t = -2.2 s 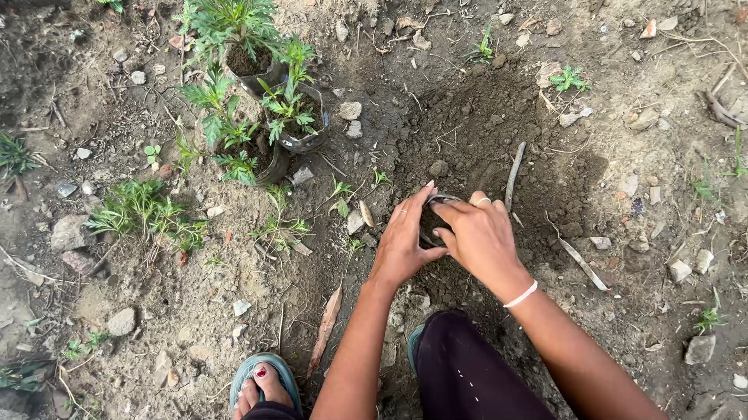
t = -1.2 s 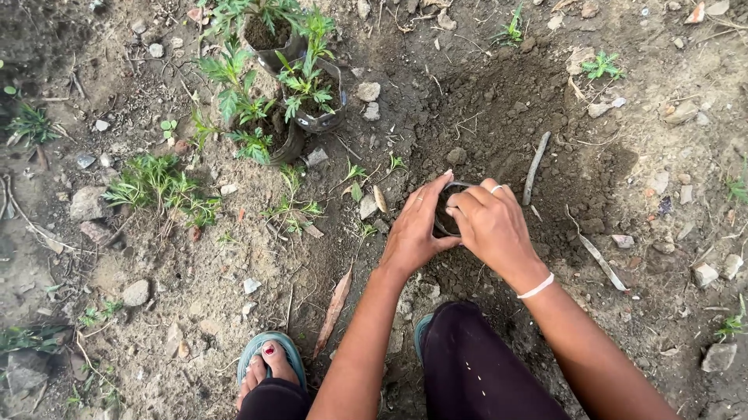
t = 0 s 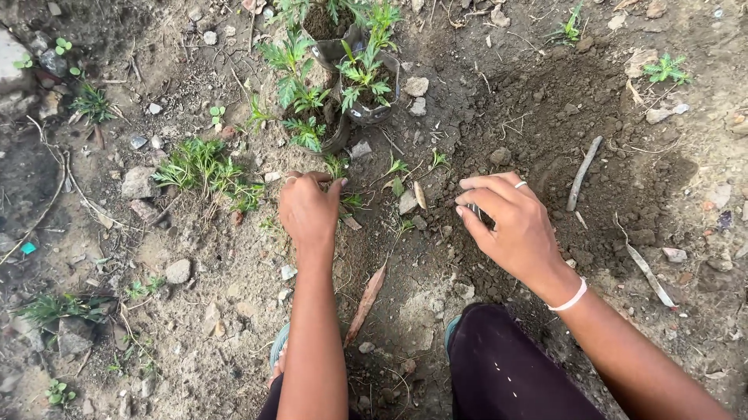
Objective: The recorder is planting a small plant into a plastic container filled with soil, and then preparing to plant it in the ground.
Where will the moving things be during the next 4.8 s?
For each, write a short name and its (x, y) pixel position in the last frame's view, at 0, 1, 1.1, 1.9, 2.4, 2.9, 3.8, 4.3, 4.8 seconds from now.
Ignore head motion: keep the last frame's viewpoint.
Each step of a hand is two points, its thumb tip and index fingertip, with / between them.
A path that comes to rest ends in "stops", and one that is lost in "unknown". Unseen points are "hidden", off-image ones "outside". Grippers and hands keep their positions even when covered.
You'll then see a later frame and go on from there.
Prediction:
clear plastic container with soil: (475, 210) (497, 210) (497, 212) (504, 219) stops
grey wooden stick: (583, 173) (583, 173) (583, 173) (590, 185) (638, 219) (568, 220) (541, 223) (539, 224) (531, 226)
leafy green seedling: (347, 201) (423, 169) (441, 163) (480, 176) (464, 181) (473, 181) (480, 182) stops
left hand: (337, 182)/(326, 178) (453, 189)/(458, 190) (467, 197)/(470, 189) (513, 206)/(513, 196) (497, 210)/(496, 200) stops
right hand: (462, 211)/(464, 203) (494, 216)/(496, 201) (498, 214)/(499, 203) (576, 211)/(589, 193) (600, 215)/(600, 207) (548, 214)/(557, 208) (525, 219)/(529, 214) (518, 220)/(525, 213) (514, 221)/(523, 209)

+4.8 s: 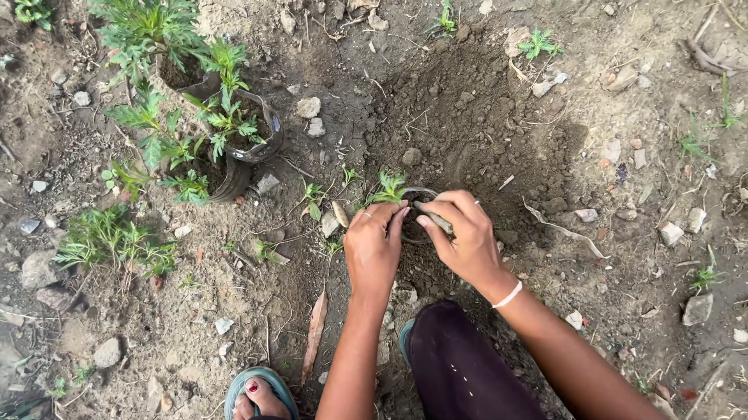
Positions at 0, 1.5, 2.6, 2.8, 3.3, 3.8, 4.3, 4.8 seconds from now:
grey wooden stick: (437, 219) (418, 218) (415, 212) (420, 210) (433, 207) (422, 205) (452, 215) (469, 225)
leafy green seedling: (389, 188) (392, 188) (391, 187) (388, 184) (382, 183) (384, 179) (407, 186) (422, 189)
right hand: (422, 219)/(426, 206) (412, 218)/(427, 217) (413, 219)/(429, 213) (415, 235)/(420, 227) (435, 206)/(446, 204) (428, 202)/(440, 201) (458, 225)/(468, 218) (473, 235)/(482, 229)

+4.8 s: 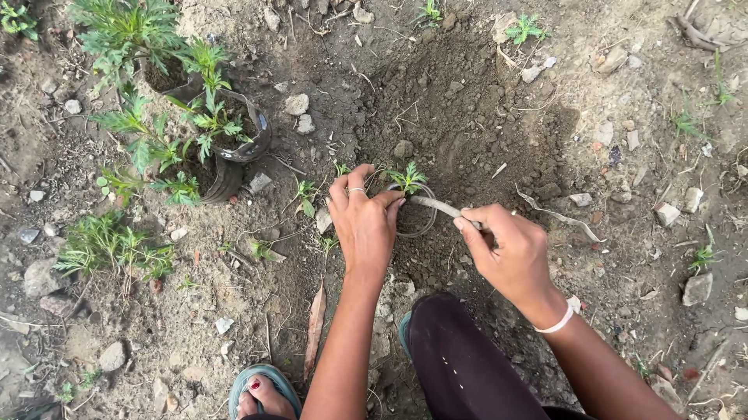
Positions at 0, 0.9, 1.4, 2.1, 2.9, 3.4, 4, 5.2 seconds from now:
grey wooden stick: (449, 211) (436, 212) (440, 208) (430, 209) (431, 216) (426, 217) (416, 214) (429, 201)
leafy green seedling: (408, 180) (445, 171) (403, 175) (406, 180) (405, 179) (404, 181) (407, 179) (401, 184)
left hand: (399, 205)/(398, 193) (441, 188)/(428, 163) (396, 192)/(389, 185) (400, 194)/(392, 191) (400, 196)/(391, 191) (399, 195)/(392, 191) (401, 195)/(395, 191) (397, 200)/(391, 193)
right hand: (458, 222)/(466, 216) (429, 218)/(440, 217) (447, 221)/(457, 215) (432, 216)/(439, 213) (448, 231)/(448, 222) (444, 231)/(445, 221) (427, 229)/(428, 219) (443, 217)/(444, 205)

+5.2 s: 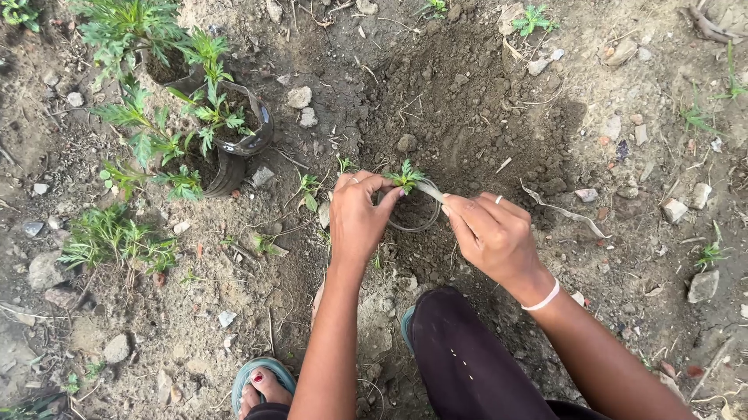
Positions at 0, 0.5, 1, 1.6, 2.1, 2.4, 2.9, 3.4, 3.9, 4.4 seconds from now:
grey wooden stick: (435, 194) (432, 195) (412, 209) (419, 211) (461, 215) (453, 208) (450, 203) (452, 203) (455, 210) (459, 215)
leafy green seedling: (407, 177) (411, 161) stops
tiny green seedling: (263, 245) (263, 245) (263, 245) (263, 245) (263, 245) hidden hidden hidden (292, 273) (327, 258)
left hand: (402, 193)/(396, 186) (391, 200)/(388, 185) (385, 202)/(383, 188) (386, 203)/(383, 187) (307, 230)/(301, 217) (249, 251)/(242, 246) (287, 242)/(280, 232) (280, 243)/(269, 237) (274, 250)/(276, 238) (308, 254)/(309, 236)
right hand: (449, 210)/(450, 198) (448, 209)/(448, 200) (426, 224)/(424, 213) (435, 227)/(433, 218) (482, 214)/(483, 211) (480, 209)/(481, 202) (473, 197)/(476, 196) (476, 202)/(475, 197) (473, 208)/(475, 202) (476, 214)/(477, 207)

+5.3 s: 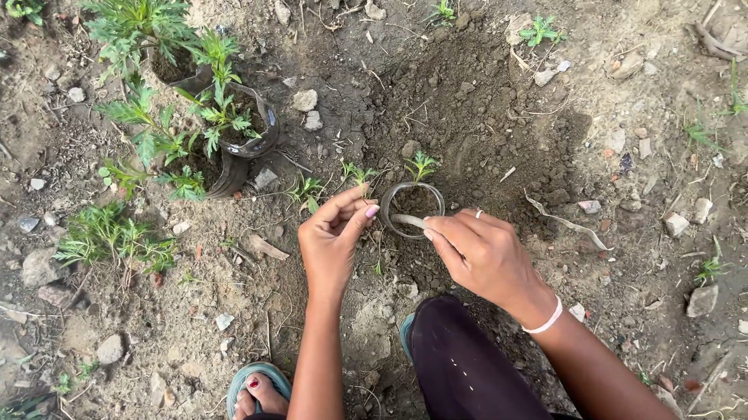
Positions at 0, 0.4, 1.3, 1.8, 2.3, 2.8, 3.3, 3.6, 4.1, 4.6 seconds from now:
grey wooden stick: (415, 222) (413, 222) (404, 222) (404, 221) (407, 215) (454, 221) (467, 217) (465, 215) (462, 220) (458, 230)
tiny green seedling: (360, 177) (376, 182) (401, 187) (402, 186) (400, 188) (375, 173) (409, 189) (398, 211) (415, 205) (390, 221)
left hand: (370, 208)/(364, 187) (388, 208)/(382, 196) (388, 205)/(381, 200) (388, 205)/(380, 200) (386, 207)/(380, 202) (379, 197)/(373, 190) (402, 198)/(398, 189) (393, 210)/(392, 196) (405, 212)/(401, 201) (396, 222)/(398, 208)
right hand: (430, 234)/(431, 223) (440, 241)/(427, 226) (410, 234)/(430, 234) (432, 234)/(423, 224) (412, 219)/(423, 216) (468, 234)/(472, 220) (483, 229)/(485, 219) (481, 228)/(483, 216) (478, 233)/(479, 224) (469, 241)/(471, 231)

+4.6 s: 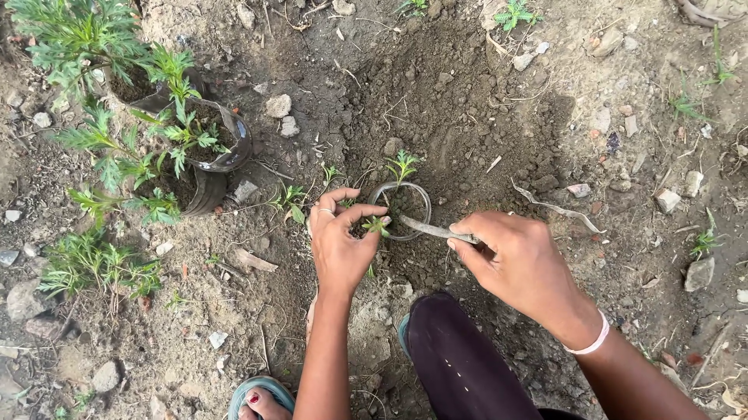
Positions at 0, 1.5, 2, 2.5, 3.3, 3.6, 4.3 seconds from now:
grey wooden stick: (442, 232) (423, 234) (423, 222) (414, 213) (423, 237) (421, 234) (415, 214)
left hand: (382, 226)/(382, 212) (379, 231)/(386, 208) (376, 231)/(385, 205) (376, 231)/(384, 208) (376, 228)/(376, 198) stops
right hand: (454, 243)/(456, 233) (436, 238)/(435, 233) (437, 228)/(440, 223) (423, 222)/(428, 213) (435, 247)/(438, 236) (432, 243)/(435, 232) (428, 220)/(431, 212)

